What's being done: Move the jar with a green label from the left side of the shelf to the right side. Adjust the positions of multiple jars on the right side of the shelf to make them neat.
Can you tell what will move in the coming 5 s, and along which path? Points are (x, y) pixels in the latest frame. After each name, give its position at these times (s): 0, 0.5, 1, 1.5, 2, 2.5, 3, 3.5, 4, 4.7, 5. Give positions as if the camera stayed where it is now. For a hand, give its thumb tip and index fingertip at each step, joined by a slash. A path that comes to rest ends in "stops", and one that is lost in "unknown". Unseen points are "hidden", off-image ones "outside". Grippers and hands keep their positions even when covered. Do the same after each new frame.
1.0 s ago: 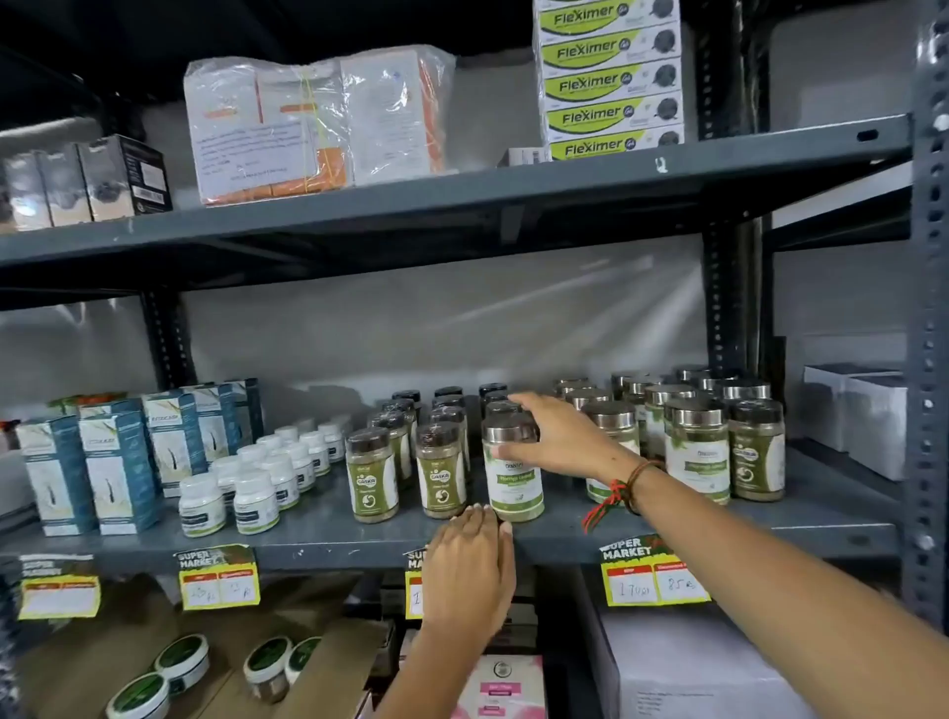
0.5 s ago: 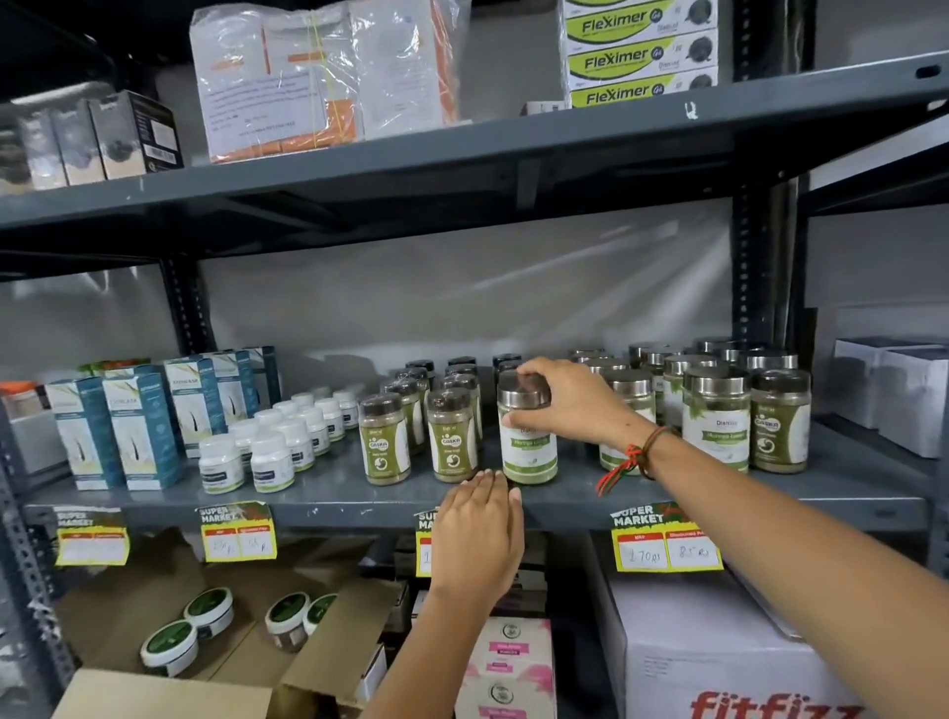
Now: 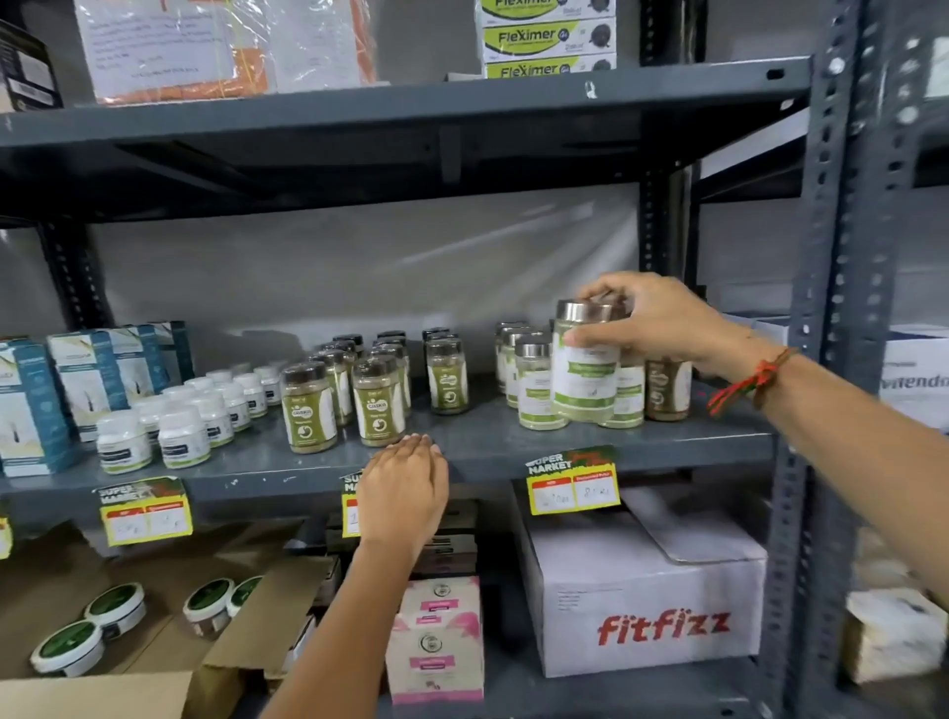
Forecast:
silver-lidded jar with white and green label: (584, 357) (735, 375) (730, 380) (723, 380) stops
dark-lidded jar with olive green label: (669, 383) (669, 383) (669, 383) (669, 383) (667, 376) (669, 337) (572, 265) (460, 384) (451, 396) stops
right hand: (565, 336)/(573, 300) (696, 354)/(726, 326) (695, 360)/(739, 342) (671, 324)/(710, 295) (650, 365)/(656, 336) (651, 328)/(658, 290) (562, 260)/(566, 219) (448, 376)/(442, 343) (439, 385)/(432, 353) (523, 332)/(529, 302) (665, 343)/(680, 329)

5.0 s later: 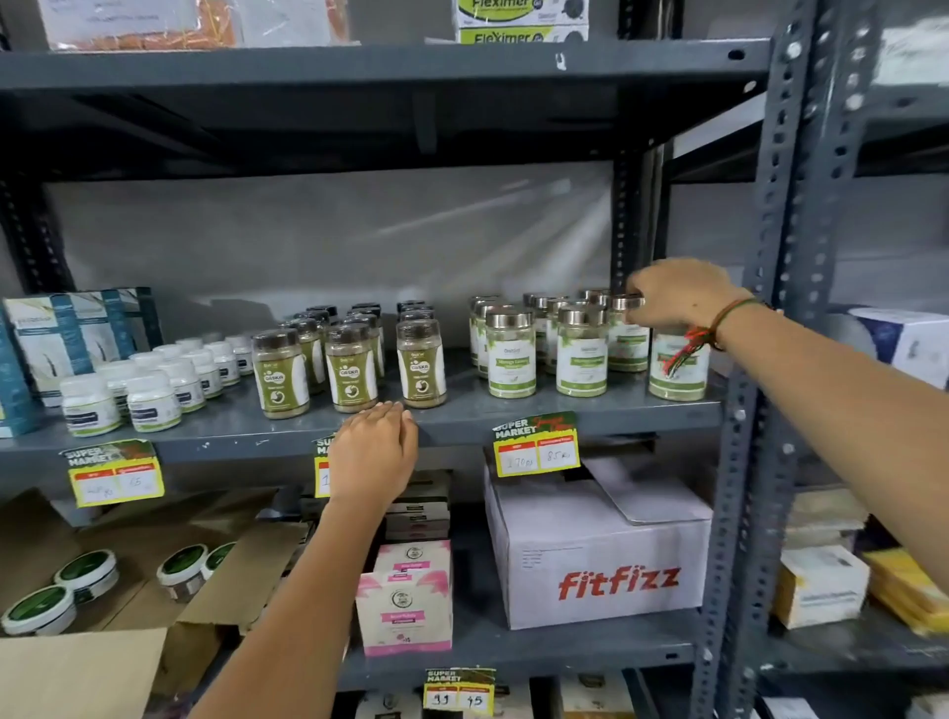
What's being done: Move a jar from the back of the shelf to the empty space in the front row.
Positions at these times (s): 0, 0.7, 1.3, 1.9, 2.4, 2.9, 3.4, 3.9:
silver-lidded jar with white and green label: (679, 356) (662, 350) (653, 349) stops
right hand: (626, 315)/(641, 302) (631, 326)/(666, 314) (627, 323)/(642, 299) (569, 320)/(597, 312) (566, 326)/(588, 315) (467, 310)/(477, 266) (400, 358)/(410, 315) (403, 359)/(417, 316)

